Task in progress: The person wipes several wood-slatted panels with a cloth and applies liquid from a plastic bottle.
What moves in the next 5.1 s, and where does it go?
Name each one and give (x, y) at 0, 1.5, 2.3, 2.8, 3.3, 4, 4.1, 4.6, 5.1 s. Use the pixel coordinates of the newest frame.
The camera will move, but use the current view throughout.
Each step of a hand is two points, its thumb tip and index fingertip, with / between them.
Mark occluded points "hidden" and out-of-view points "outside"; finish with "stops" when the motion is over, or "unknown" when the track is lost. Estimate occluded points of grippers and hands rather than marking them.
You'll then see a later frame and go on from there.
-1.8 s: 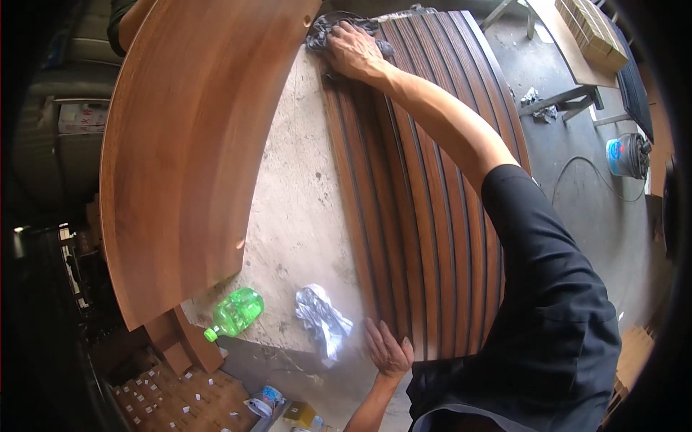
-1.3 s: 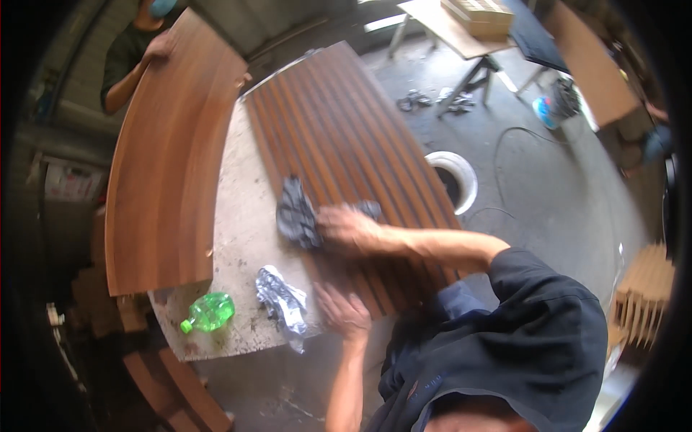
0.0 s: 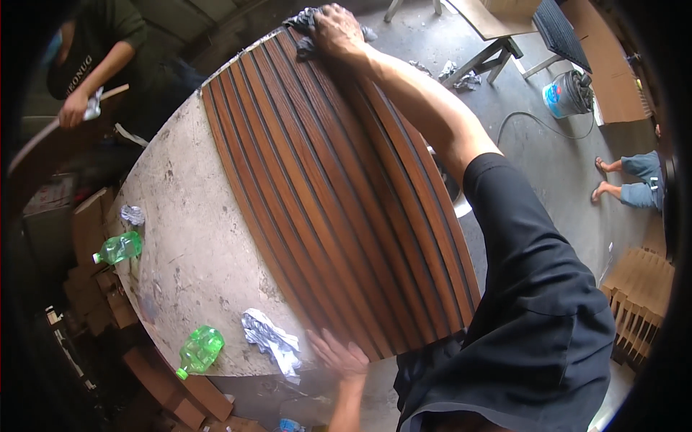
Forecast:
dark grey wiping cloth: (315, 29) (300, 32) (378, 274) (275, 65) (276, 98) (309, 293) (279, 257) (266, 232) (337, 305)
left hand: (350, 342)/(322, 329) (353, 345)/(326, 333) (349, 337)/(324, 327) (353, 348)/(328, 335) (348, 341)/(324, 330) (337, 353)/(313, 343) (335, 352)/(313, 344) (325, 347)/(304, 342) (327, 339)/(304, 328)
right hand: (310, 28)/(316, 20) (301, 34)/(312, 24) (406, 300)/(397, 289) (276, 68)/(280, 59) (290, 120)/(279, 103) (326, 303)/(306, 296) (293, 262)/(276, 251) (284, 246)/(270, 238) (355, 309)/(343, 298)

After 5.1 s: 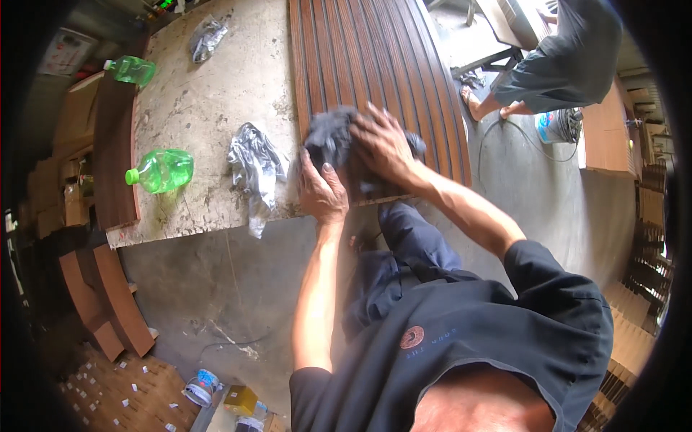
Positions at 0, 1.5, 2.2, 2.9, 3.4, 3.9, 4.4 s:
dark grey wiping cloth: (344, 136) (400, 56) (433, 118) (435, 45) (442, 105) outside (444, 120)
left hand: (325, 162)/(302, 148) (344, 175)/(323, 150) (338, 171)/(323, 146) (338, 167)/(323, 143) (341, 169)/(325, 144) (343, 173)/(323, 150) (338, 168)/(322, 145)
right hand: (358, 146)/(353, 128) (374, 62)/(371, 41) (421, 125)/(420, 105) (412, 59)/(416, 47) (435, 123)/(439, 105) outside (432, 147)/(435, 130)

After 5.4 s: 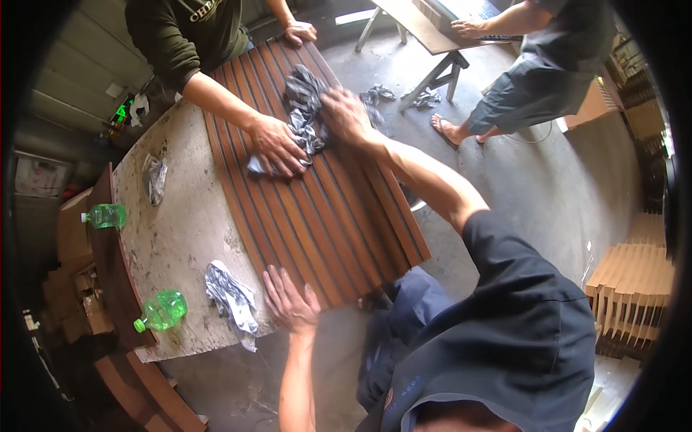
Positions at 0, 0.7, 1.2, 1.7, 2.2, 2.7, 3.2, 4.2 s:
dark grey wiping cloth: (314, 97) (331, 161) (311, 160) (345, 178) (337, 157) (326, 209) (236, 216) (259, 314)
left hand: (305, 286)/(282, 270) (307, 283)/(284, 268) (291, 291)/(262, 279) (288, 232)/(319, 208) (276, 285)/(256, 279) (289, 288)/(274, 273) (285, 295)/(266, 283) (274, 297)/(260, 287)
right hand: (324, 111)/(324, 101) (347, 152)/(342, 135) (312, 173)/(315, 141) (478, 118)/(448, 102) (334, 180)/(321, 143) (348, 206)/(337, 189) (254, 182)/(247, 167) (279, 270)/(274, 266)

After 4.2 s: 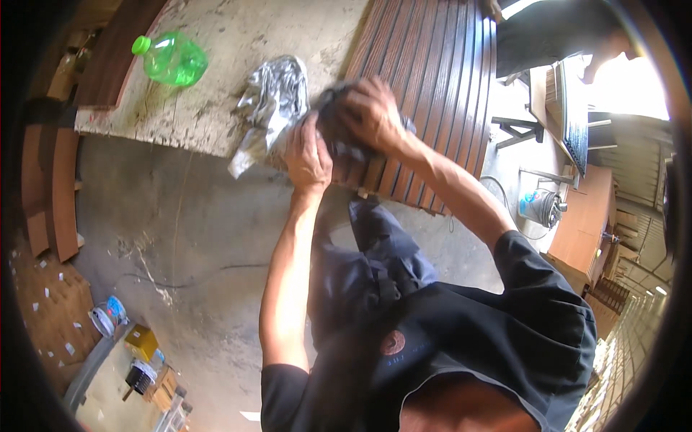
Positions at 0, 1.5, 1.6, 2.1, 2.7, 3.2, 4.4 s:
dark grey wiping cloth: (346, 119) (466, 69) (468, 57) (473, 179) (493, 110) (495, 120) (494, 71)
left hand: (319, 131)/(316, 110) (318, 140)/(318, 118) (322, 139)/(324, 117) (314, 135)/(317, 114) (315, 129)/(319, 109) (313, 142)/(318, 117) (329, 141)/(322, 118)
right hand: (343, 114)/(346, 105) (418, 74)/(422, 67) (418, 52)/(424, 46) (418, 185)/(425, 172) (434, 100)/(441, 94) (443, 118)/(453, 107) (469, 70)/(471, 69)

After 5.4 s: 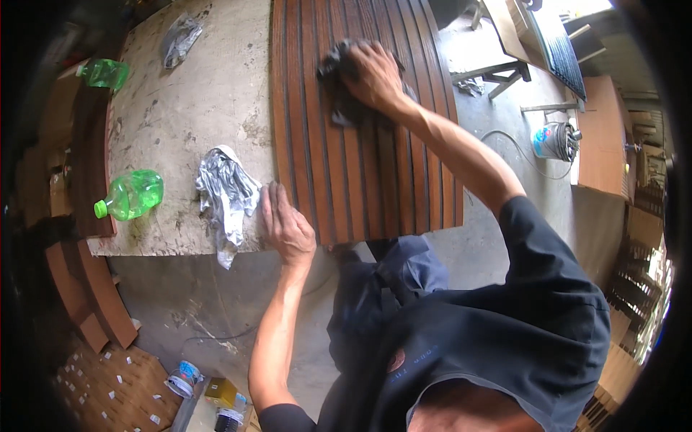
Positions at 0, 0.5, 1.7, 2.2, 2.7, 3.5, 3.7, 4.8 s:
dark grey wiping cloth: (348, 76) (314, 161) (305, 164) (301, 108) (285, 96) (321, 215) (308, 211) (275, 123)
left hand: (290, 206)/(281, 185) (284, 202)/(272, 185) (287, 193)/(269, 178) (291, 198)/(275, 182) (285, 198)/(273, 184) (336, 225)/(307, 190) (312, 217)/(282, 191) (289, 107)/(272, 98)
right hand: (344, 74)/(345, 51) (315, 188)/(307, 171) (304, 177)/(299, 157) (290, 101)/(288, 81) (277, 114)/(268, 91) (317, 218)/(320, 181) (373, 165)/(391, 134) (409, 153)/(422, 118)

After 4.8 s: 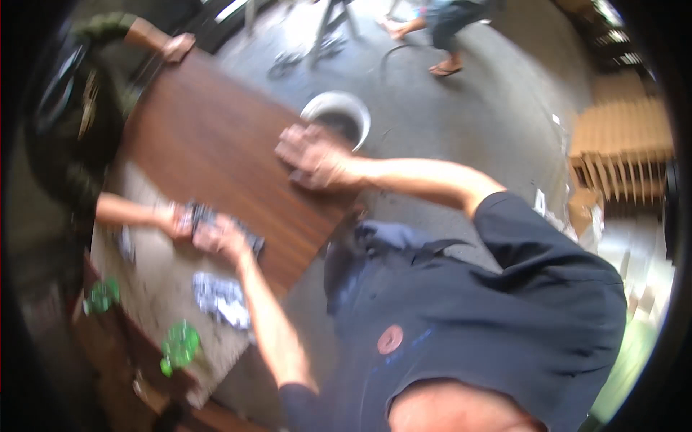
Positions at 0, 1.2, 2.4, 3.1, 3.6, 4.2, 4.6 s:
dark grey wiping cloth: (220, 229) (252, 208) (259, 183) (300, 178) (322, 193) (355, 228) (314, 192)
left hand: (218, 214)/(205, 217) (261, 194)/(242, 190) (264, 169)/(244, 168) (307, 173)/(289, 166) (321, 186)/(312, 182) (348, 212)/(338, 207) (306, 180)/(296, 178)
right hand: (301, 176)/(285, 148) (314, 151)/(314, 120) (318, 168)/(314, 132) (324, 152)/(321, 122) (323, 154)/(319, 125) (323, 153)/(322, 122) (320, 156)/(317, 127)

